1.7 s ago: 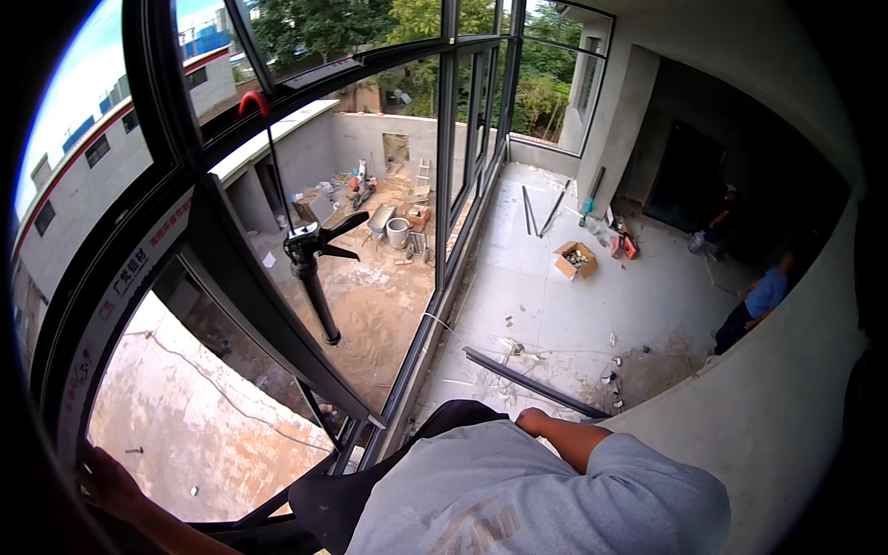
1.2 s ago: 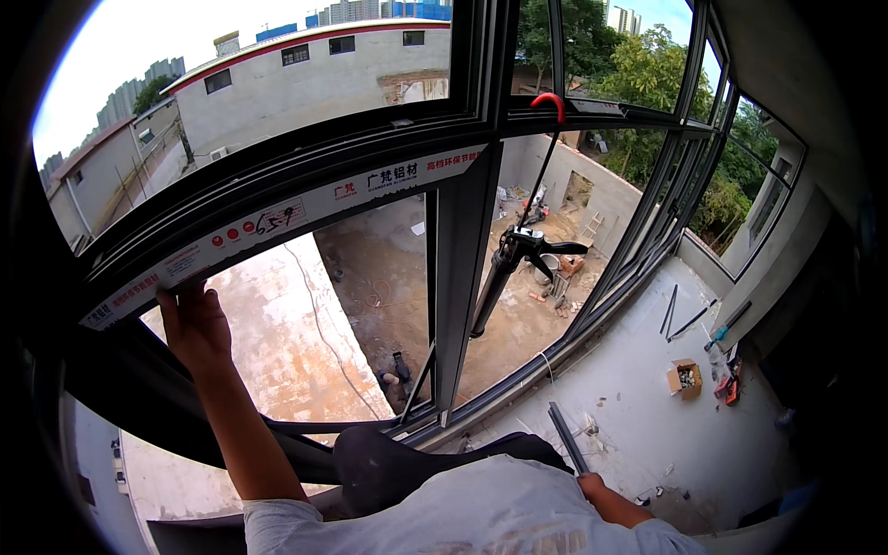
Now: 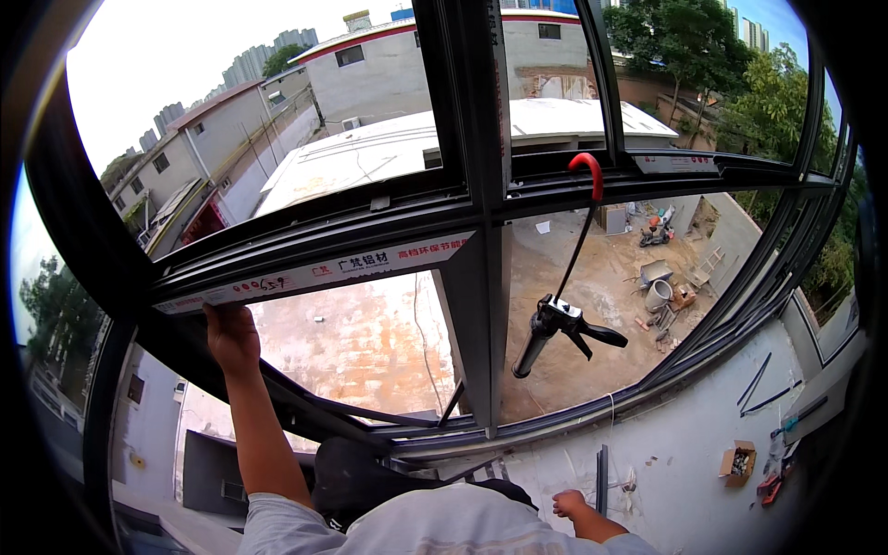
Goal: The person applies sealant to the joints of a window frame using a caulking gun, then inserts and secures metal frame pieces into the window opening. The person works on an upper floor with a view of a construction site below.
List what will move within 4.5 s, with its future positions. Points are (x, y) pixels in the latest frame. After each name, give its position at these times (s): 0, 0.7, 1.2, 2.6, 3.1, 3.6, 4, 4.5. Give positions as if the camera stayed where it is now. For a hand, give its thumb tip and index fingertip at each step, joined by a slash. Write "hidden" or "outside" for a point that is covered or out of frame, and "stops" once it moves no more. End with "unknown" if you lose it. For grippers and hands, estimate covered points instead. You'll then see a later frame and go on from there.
left hand: (205, 308)/(213, 291) (213, 300)/(223, 283) (231, 297)/(243, 278) (223, 298)/(224, 281) (222, 298)/(230, 276) (218, 297)/(225, 282) (215, 295)/(225, 287) (217, 292)/(231, 282)
right hand: (552, 500)/(551, 501) (555, 490)/(556, 491) (560, 514)/(559, 517) (478, 536)/(475, 542) (469, 551)/(474, 550) (476, 540)/(471, 546) stops

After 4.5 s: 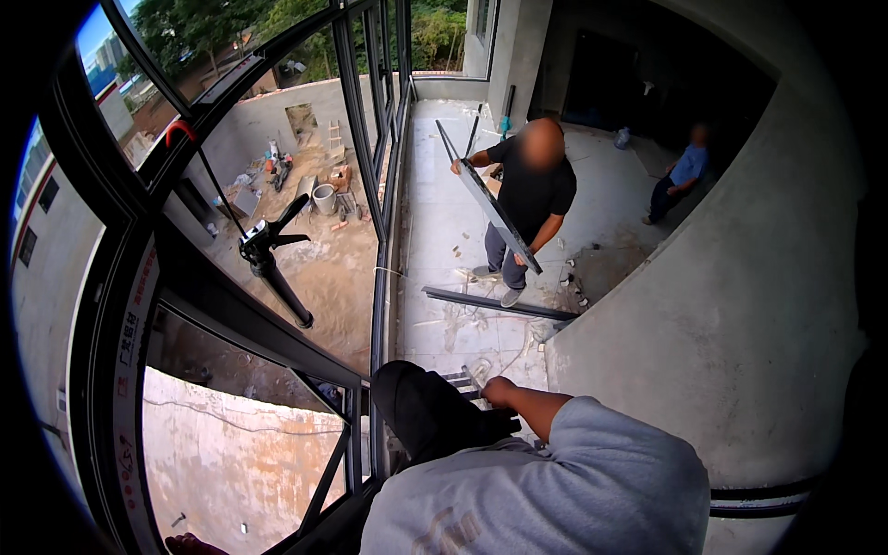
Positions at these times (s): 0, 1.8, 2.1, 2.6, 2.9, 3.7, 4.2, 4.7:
black-edged glass pane: (493, 205) (439, 256) (425, 245) (424, 258) (396, 253) (242, 352) (270, 377) (246, 394)
left hand: outside/(158, 544) (450, 305)/(422, 269) (446, 313)/(434, 291) (439, 325)/(429, 312) (413, 335)/(395, 316) (347, 442)/(338, 440) (360, 441)/(359, 431) (252, 515)/(209, 502)
right hand: (482, 397)/(488, 399) (461, 200)/(455, 202) (462, 203)/(456, 208) (478, 174)/(467, 180) (475, 129)/(458, 141) (213, 184)/(267, 188) (194, 309)/(249, 256) (184, 321)/(230, 270)

